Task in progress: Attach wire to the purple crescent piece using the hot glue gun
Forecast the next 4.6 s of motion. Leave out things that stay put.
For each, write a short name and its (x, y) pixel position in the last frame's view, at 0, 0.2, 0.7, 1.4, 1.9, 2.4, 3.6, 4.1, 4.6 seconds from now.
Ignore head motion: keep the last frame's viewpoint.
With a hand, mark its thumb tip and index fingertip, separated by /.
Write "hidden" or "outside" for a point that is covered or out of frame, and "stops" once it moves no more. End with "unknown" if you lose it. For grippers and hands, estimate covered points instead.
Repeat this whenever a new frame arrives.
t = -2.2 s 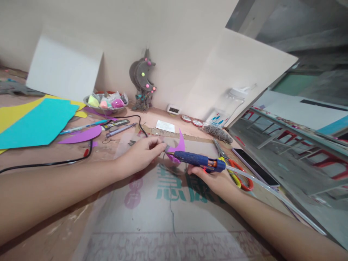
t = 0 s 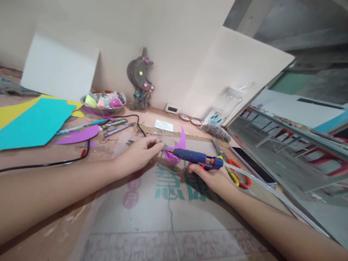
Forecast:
blue hot glue gun: (198, 158) (198, 158) (199, 157) (199, 156) (199, 155) (214, 145) (179, 120) (171, 114) (174, 116)
purple crescent piece: (179, 146) (179, 147) (175, 151) (174, 152) (174, 153) (181, 152) (184, 154) stops
right hand: (189, 162)/(192, 173) (189, 163)/(192, 172) (190, 162)/(192, 172) (191, 161)/(193, 172) (191, 159)/(194, 169) (207, 150)/(200, 160) (181, 126)/(183, 124) (173, 120)/(174, 118) (178, 123)/(179, 120)

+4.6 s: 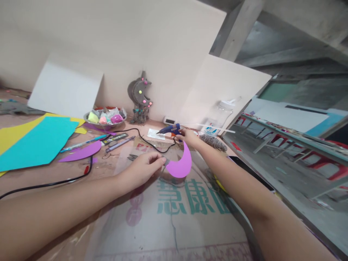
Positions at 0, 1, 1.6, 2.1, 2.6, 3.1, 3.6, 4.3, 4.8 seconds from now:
purple crescent piece: (183, 166) (179, 163) (185, 180) (189, 187) (196, 186) (196, 183) (195, 183) (189, 162) (193, 159)
thin gray wire: (176, 183) (170, 183) (189, 161) (190, 167) (186, 166) (177, 171) (177, 173) (167, 163) (173, 164)
left hand: (167, 159)/(159, 169) (167, 161)/(160, 170) (169, 170)/(161, 177) (171, 172)/(163, 180) (170, 169)/(162, 178) (169, 170)/(162, 178) (170, 171)/(163, 178) (166, 159)/(160, 169) (169, 168)/(172, 158)
right hand: (176, 135)/(177, 132) (180, 183)/(179, 189) (196, 152)/(189, 150) (196, 158)/(187, 154) (187, 155)/(181, 155) (178, 172)/(175, 170) (176, 171)/(176, 174) (190, 160)/(189, 173) (188, 160)/(186, 174)

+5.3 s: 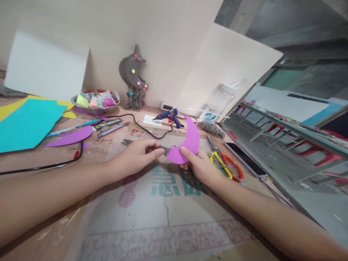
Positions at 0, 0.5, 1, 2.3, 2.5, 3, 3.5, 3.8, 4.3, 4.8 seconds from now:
blue hot glue gun: (169, 114) (169, 114) (169, 114) (169, 114) (169, 114) (169, 114) (169, 114) (169, 114) (169, 114) (176, 122)
purple crescent piece: (189, 145) (189, 146) (190, 160) (190, 162) (190, 163) (191, 161) (182, 170) (182, 149) stops
thin gray wire: (167, 150) (166, 149) (167, 155) (171, 155) (171, 155) (179, 152) (189, 149) (179, 176) (188, 186) (186, 187)
left hand: (165, 150)/(161, 158) (162, 146)/(157, 155) (164, 151)/(158, 160) (165, 154)/(158, 161) (164, 154)/(160, 161) (165, 157)/(160, 164) (165, 162)/(160, 167) (163, 149)/(159, 156) stops
right hand: (180, 147)/(180, 162) (171, 162)/(172, 153) (176, 157)/(171, 151) (177, 149)/(171, 147) (176, 158)/(169, 152) (186, 146)/(187, 149) (210, 131)/(205, 130) (235, 170)/(208, 155) (179, 130)/(178, 125) unknown

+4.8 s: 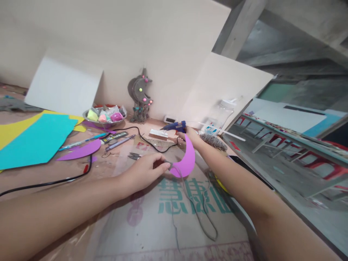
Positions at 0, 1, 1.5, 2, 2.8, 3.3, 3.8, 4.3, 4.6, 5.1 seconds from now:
blue hot glue gun: (181, 138) (205, 168) (202, 169) stops
purple crescent piece: (186, 163) (182, 158) stops

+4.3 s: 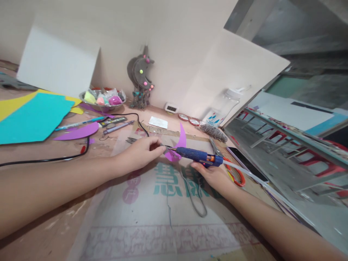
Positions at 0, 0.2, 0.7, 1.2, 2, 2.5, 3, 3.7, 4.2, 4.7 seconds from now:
blue hot glue gun: (199, 156) (199, 155) (199, 156) (199, 157) (228, 130) (179, 112) (173, 116) stops
purple crescent piece: (180, 145) (179, 145) (180, 145) (180, 145) (188, 154) (189, 154) (188, 152) (184, 143) (185, 167) (191, 175)
thin gray wire: (189, 193) (189, 193) (189, 193) (189, 193) (191, 194) (189, 188) (189, 188) (184, 184) (184, 152) (185, 152)
left hand: (166, 149)/(160, 156) (165, 148)/(160, 155) (165, 148)/(161, 155) (165, 148)/(160, 155) (168, 152)/(165, 157) (168, 152)/(166, 157) (167, 151)/(165, 156) (166, 147)/(161, 153) (169, 159)/(163, 163) (168, 165)/(166, 170)
right hand: (191, 161)/(189, 160) (191, 160)/(189, 161) (191, 161)/(189, 163) (191, 162)/(189, 162) (219, 136)/(211, 144) (174, 119)/(178, 121) (185, 126)/(185, 124) (181, 157)/(180, 152) (191, 146)/(189, 147) (198, 137)/(198, 139)

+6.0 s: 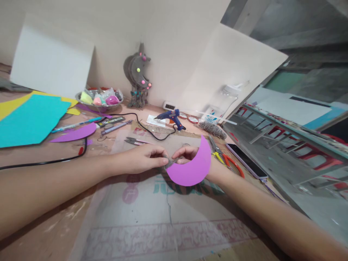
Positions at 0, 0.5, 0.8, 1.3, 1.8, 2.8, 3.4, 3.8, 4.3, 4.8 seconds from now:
purple crescent piece: (195, 170) (196, 173) (196, 172) (196, 159) (188, 154) (164, 180) (165, 180) (160, 183) (157, 190) (156, 194)
thin gray wire: (174, 159) (176, 160) (176, 160) (176, 152) (174, 149) (172, 160) (172, 159) (170, 163) (171, 172) (171, 174)
left hand: (168, 161)/(166, 166) (168, 164)/(166, 168) (168, 164)/(165, 169) (168, 155)/(166, 160) (166, 146)/(165, 147) (167, 149)/(164, 155) (166, 149)/(164, 153) (165, 150)/(162, 156) (166, 156)/(165, 162) (165, 155)/(163, 163)
right hand: (177, 161)/(175, 158) (176, 158)/(179, 162) (176, 157)/(179, 160) (186, 148)/(181, 146) (182, 159)/(183, 158) (175, 155)/(179, 164) (175, 154)/(179, 164) (173, 158)/(179, 169) (182, 144)/(178, 143) (139, 142)/(136, 137)

